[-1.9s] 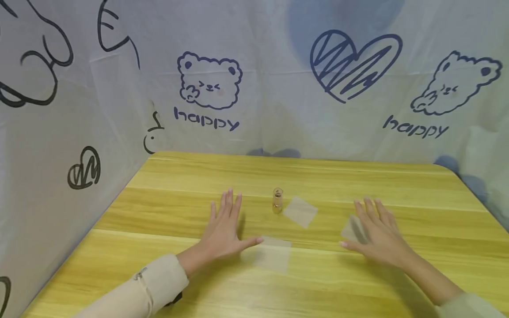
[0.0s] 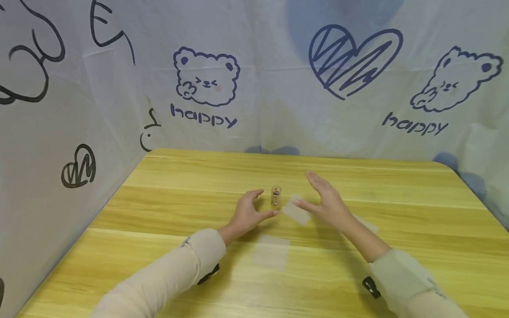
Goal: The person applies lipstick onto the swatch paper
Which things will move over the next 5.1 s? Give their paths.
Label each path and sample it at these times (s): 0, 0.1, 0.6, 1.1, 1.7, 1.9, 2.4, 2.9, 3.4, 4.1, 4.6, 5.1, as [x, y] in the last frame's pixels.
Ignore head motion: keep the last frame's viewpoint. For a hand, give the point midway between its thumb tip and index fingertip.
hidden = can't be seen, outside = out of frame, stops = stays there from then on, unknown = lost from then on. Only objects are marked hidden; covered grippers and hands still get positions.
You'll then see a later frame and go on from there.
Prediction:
gold lipstick tube: [276, 201] [276, 201] [276, 201] [274, 202] [275, 202] [275, 203] [274, 203] [272, 203] [272, 207] [273, 215] [274, 222] [279, 227]
clear lipstick cap: [276, 193] [276, 193] [276, 193] [275, 193] [275, 193] [276, 193] [277, 193] [277, 194] [279, 200] [283, 210] [287, 220] [293, 227]
left hand: [268, 198] [269, 199] [274, 200] [274, 203] [275, 204] [275, 204] [275, 204] [274, 204] [272, 208] [269, 216] [270, 223] [274, 227]
right hand: [297, 186] [293, 186] [276, 184] [270, 186] [270, 188] [271, 188] [273, 189] [275, 189] [279, 195] [284, 204] [289, 216] [294, 226]

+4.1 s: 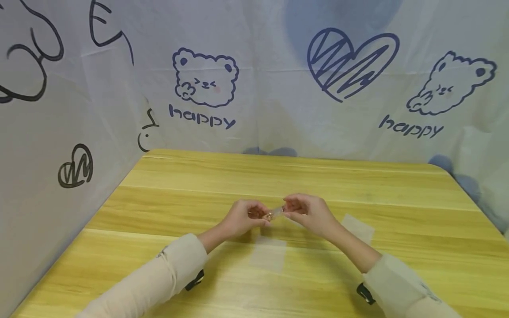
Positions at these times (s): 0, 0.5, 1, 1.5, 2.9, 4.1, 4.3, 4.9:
gold lipstick tube: [270, 216] [272, 223] [277, 228] [278, 232] stops
clear lipstick cap: [281, 210] [285, 220] [291, 228] [292, 232] stops
left hand: [267, 216] [268, 223] [272, 228] [273, 232] stops
right hand: [282, 205] [286, 217] [291, 226] [291, 230] stops

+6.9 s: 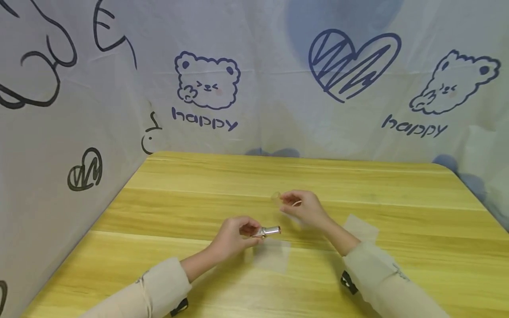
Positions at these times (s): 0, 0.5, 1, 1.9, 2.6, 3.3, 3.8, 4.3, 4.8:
gold lipstick tube: [263, 232] [261, 235] [257, 238] [254, 241] [254, 237] [254, 229] [257, 228] [262, 227] [270, 228]
left hand: [260, 232] [258, 234] [255, 238] [254, 242] [254, 237] [256, 230] [257, 228] [261, 228] [269, 229]
right hand: [278, 201] [269, 199] [271, 198] [270, 199] [271, 198] [278, 195] [277, 205] [273, 214] [270, 217]

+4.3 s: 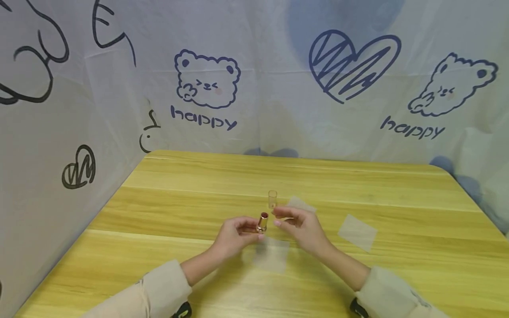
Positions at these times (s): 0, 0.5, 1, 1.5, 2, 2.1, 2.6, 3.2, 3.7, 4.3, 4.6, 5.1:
gold lipstick tube: [261, 226] [268, 227] [273, 228] [276, 230] stops
left hand: [260, 227] [268, 229] [272, 229] [275, 231] stops

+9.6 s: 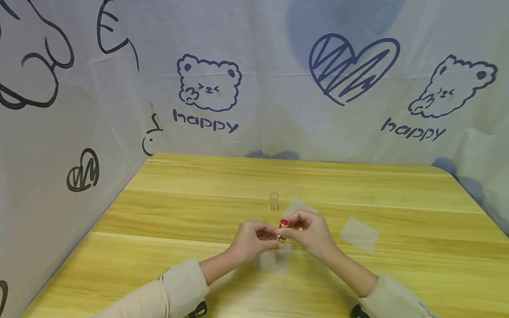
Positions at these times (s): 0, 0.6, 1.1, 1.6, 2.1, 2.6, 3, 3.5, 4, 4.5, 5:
gold lipstick tube: [282, 233] [282, 232] [282, 230] [272, 220] [261, 216] [254, 222] [252, 232] [253, 238] [255, 238] [260, 240] [266, 238]
left hand: [279, 235] [279, 235] [279, 232] [270, 225] [258, 219] [251, 224] [248, 233] [248, 237] [249, 236] [256, 232] [261, 232]
right hand: [277, 225] [278, 223] [278, 221] [278, 217] [276, 232] [274, 249] [277, 250] unknown

